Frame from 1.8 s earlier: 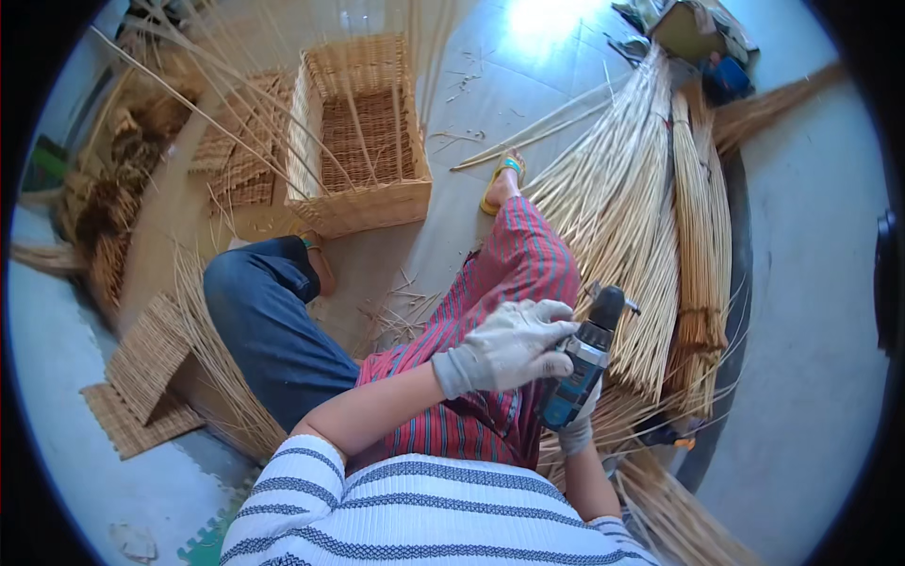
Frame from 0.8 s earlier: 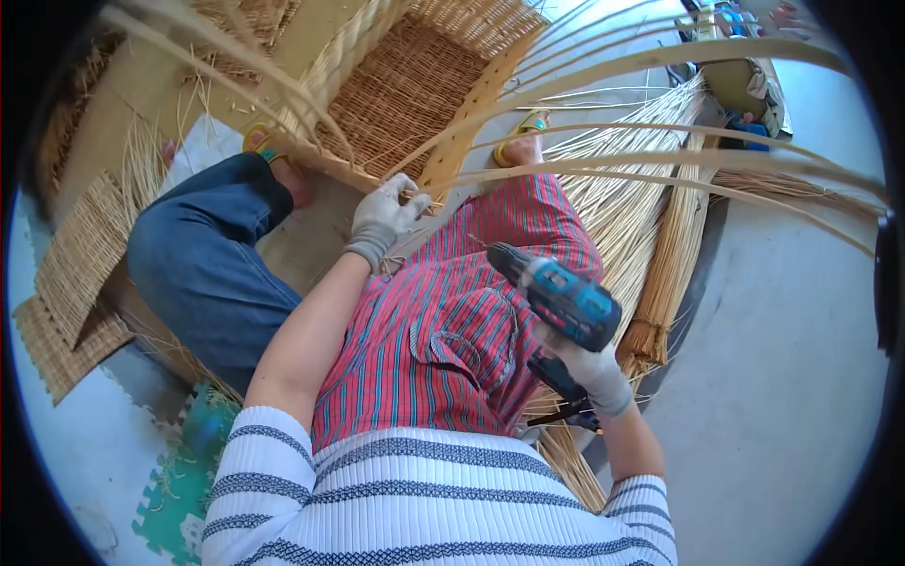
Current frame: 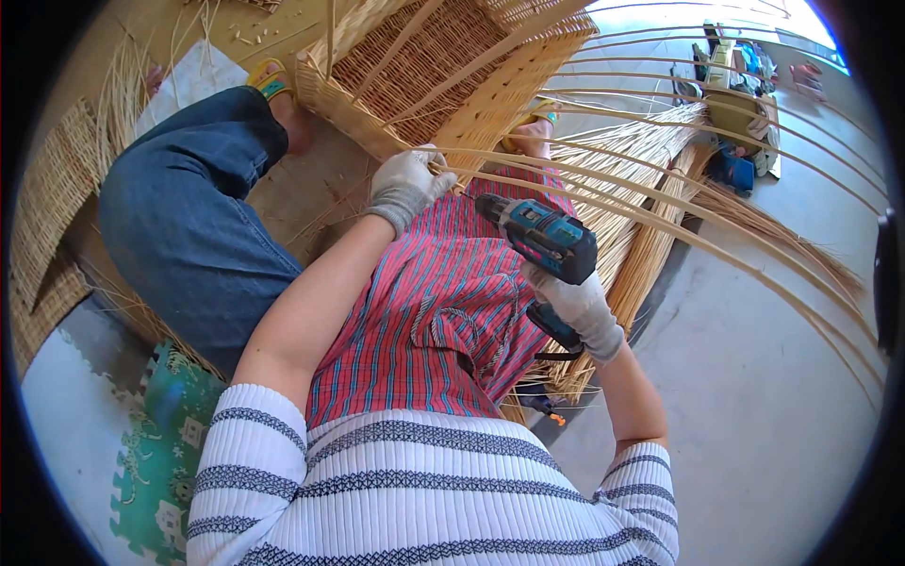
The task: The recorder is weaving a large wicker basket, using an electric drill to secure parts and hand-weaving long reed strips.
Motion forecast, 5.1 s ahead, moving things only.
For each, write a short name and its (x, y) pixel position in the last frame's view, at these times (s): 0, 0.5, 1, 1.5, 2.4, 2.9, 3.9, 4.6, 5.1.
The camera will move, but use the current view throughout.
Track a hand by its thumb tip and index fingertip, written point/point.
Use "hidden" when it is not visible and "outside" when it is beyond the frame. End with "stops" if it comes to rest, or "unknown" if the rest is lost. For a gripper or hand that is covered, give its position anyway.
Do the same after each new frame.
teal and black cordless drill: (546, 238) (539, 233) (539, 235) (532, 228) (586, 263) (568, 249) (577, 260) stops
rectangular wicker basket with long spokes: (436, 68) (435, 62) (429, 63) (427, 77) (521, 42) (512, 73) (502, 99) stops
left hand: (450, 180)/(438, 171) (450, 180)/(438, 171) (446, 180)/(439, 179) (453, 177)/(444, 177) (425, 94)/(412, 91) (489, 167)/(459, 164) (496, 184)/(462, 184) stops
right hand: (524, 265)/(527, 236) (522, 263)/(520, 225) (527, 265)/(519, 235) (521, 256)/(515, 224) (557, 288)/(556, 283) (539, 281)/(543, 255) (551, 283)/(553, 267) (554, 280)/(555, 278) (550, 272)/(552, 262)

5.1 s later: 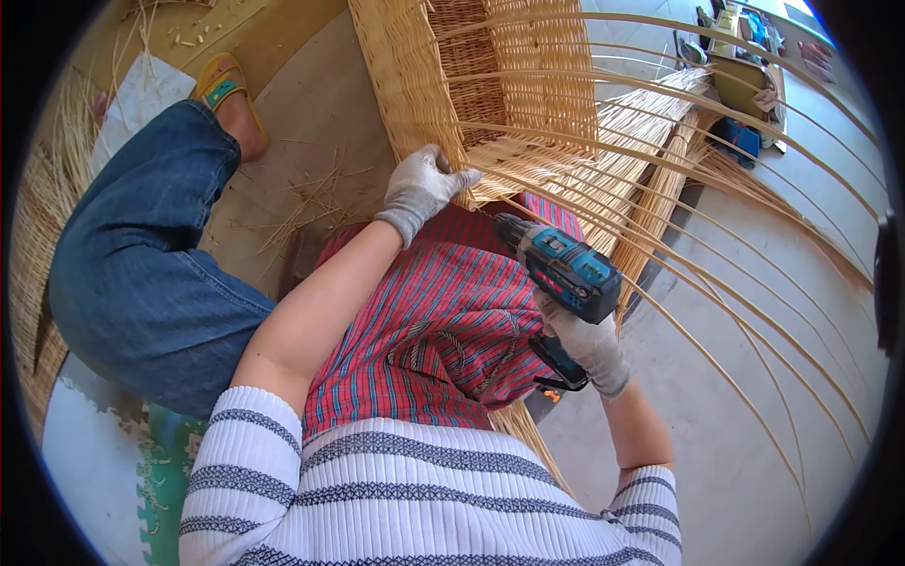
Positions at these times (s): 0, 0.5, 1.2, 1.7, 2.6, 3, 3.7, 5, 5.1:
teal and black cordless drill: (567, 270) (566, 273) (562, 256) (623, 345) (610, 325) (612, 323) (565, 300) (560, 290) (561, 290)
rectangular wicker basket with long spokes: (478, 88) (479, 87) (480, 84) (438, 33) outside (437, 7) (484, 88) (478, 100) (478, 100)
left hand: (479, 179)/(441, 177) (482, 185)/(442, 181) (480, 181)/(443, 176) (432, 166)/(402, 167) (234, 56)/(213, 47) (263, 59)/(255, 25) (464, 201)/(432, 188) (469, 206)/(440, 193) (469, 205)/(441, 193)
right hand: (538, 289)/(541, 276) (535, 298)/(539, 272) (536, 279)/(533, 253) (593, 379)/(590, 362) (607, 343)/(577, 310) (603, 335)/(582, 309) (538, 324)/(550, 290) (537, 315)/(542, 299) (537, 314)/(543, 297)

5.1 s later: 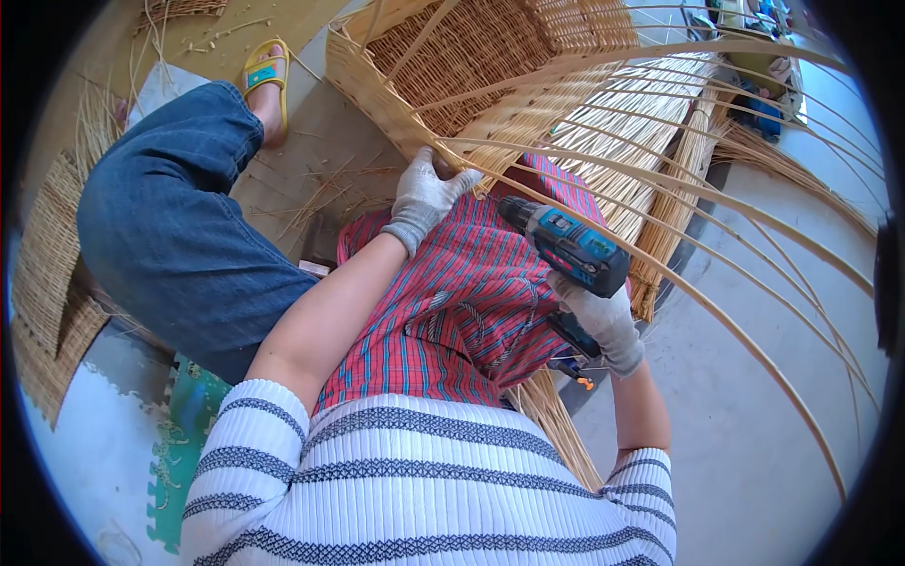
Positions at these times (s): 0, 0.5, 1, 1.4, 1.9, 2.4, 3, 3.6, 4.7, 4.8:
teal and black cordless drill: (574, 249) (571, 251) (567, 256) (569, 252) (563, 240) (644, 332) (644, 314) (578, 248) (557, 182) (557, 182)
rectangular wicker basket with long spokes: (475, 71) (473, 72) (473, 75) (474, 77) (476, 75) (453, 48) (480, 12) (501, 25) (490, 34) (490, 35)
left hand: (477, 174)/(449, 165) (478, 176)/(450, 164) (479, 182)/(449, 173) (480, 181)/(453, 172) (482, 176)/(454, 169) (463, 173)/(447, 174) (524, 151)/(526, 144) (423, 96)/(417, 111) (463, 116)/(434, 118) (463, 117)/(434, 119)
right hand: (549, 276)/(556, 259) (549, 277)/(554, 265) (541, 283)/(545, 257) (539, 275)/(541, 245) (541, 264)/(545, 239) (606, 360)/(606, 330) (608, 328)/(600, 307) (543, 285)/(546, 247) (528, 212)/(527, 192) (528, 210)/(526, 190)

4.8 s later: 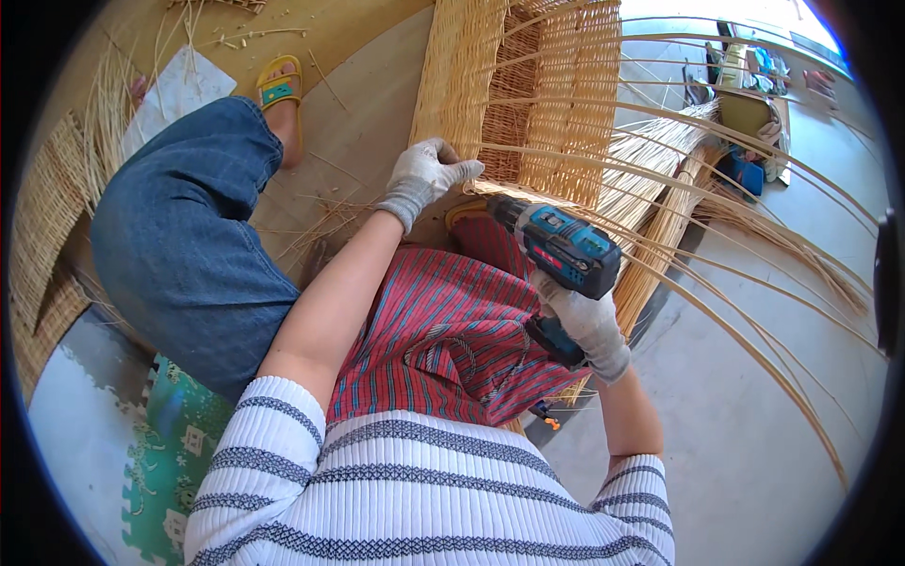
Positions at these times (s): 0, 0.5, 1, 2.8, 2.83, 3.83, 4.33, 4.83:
teal and black cordless drill: (564, 249) (556, 243) (560, 231) (582, 425) (581, 426) (505, 398) (474, 422) (485, 396)
rectangular wicker basket with long spokes: (519, 96) (516, 97) (516, 101) (560, 106) stops
left hand: (481, 171)/(452, 167) (480, 174)/(450, 171) (482, 176)/(452, 172) (540, 349)/(564, 337) (543, 338)/(561, 330) (512, 406)/(502, 382) (526, 411)/(513, 404) (520, 409)/(512, 402)
right hand: (537, 271)/(536, 252) (531, 254)/(529, 230) (529, 253)/(530, 239) (549, 440)/(555, 422) (548, 439)/(556, 424) (486, 421)/(510, 393) (473, 415)/(468, 426) (482, 390)/(479, 401)

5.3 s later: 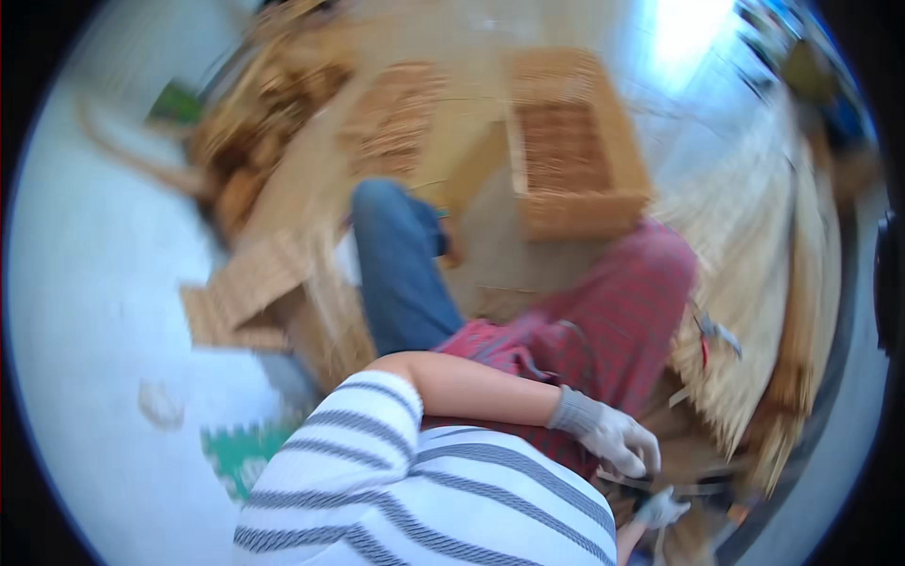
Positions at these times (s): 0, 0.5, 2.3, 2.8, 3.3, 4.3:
left hand: (633, 468)/(646, 464) (437, 371)/(476, 374) (390, 415)/(385, 417) (388, 407)/(383, 411) (385, 404)/(383, 409) (369, 386)/(374, 393)
right hand: (675, 480)/(689, 488) (485, 321)/(481, 311) (436, 332)/(441, 330) (436, 334)/(441, 331) (439, 336)/(440, 334) (425, 336)/(423, 331)

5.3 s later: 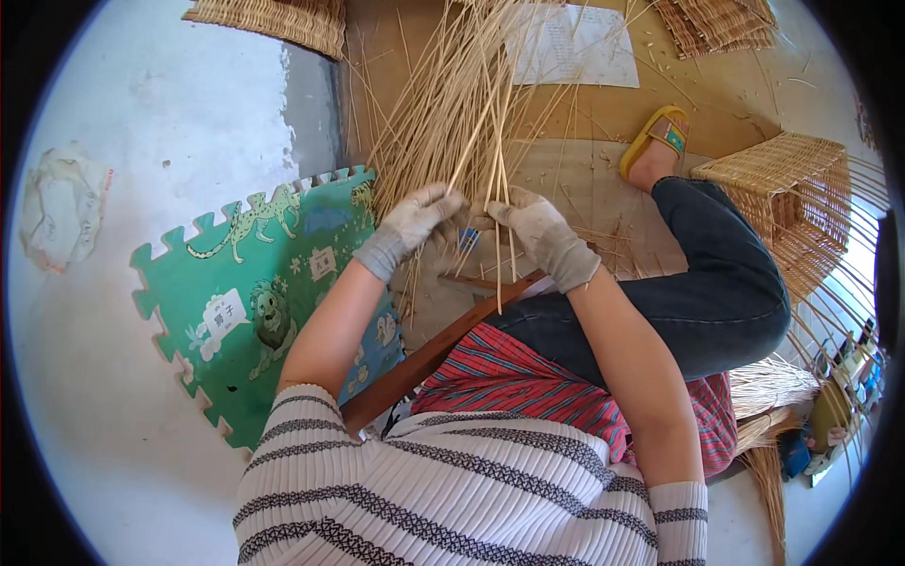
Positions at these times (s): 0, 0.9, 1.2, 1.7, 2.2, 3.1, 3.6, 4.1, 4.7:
long reed strip: (501, 156) (522, 158) (514, 165) (751, 280) (758, 260) (764, 259) (765, 261) (687, 231) (565, 177)
small bunch of reed strips: hidden hidden hidden hidden hidden hidden (412, 187) (440, 187) (463, 173)
left hand: (463, 200)/(467, 210) (514, 276)/(512, 271) (469, 249)/(468, 235) (379, 220)/(373, 214) (407, 195)/(407, 191) (415, 220)/(408, 211) (400, 236)/(403, 215) (441, 233)/(438, 208) (472, 248)/(473, 255)
right hand: (489, 206)/(480, 202) (523, 188)/(516, 192) (532, 211)/(537, 222) (749, 424)/(735, 407) (716, 368)/(700, 345) (717, 366)/(700, 338) (713, 369)/(697, 340) (645, 316)/(637, 284) (529, 248)/(521, 229)

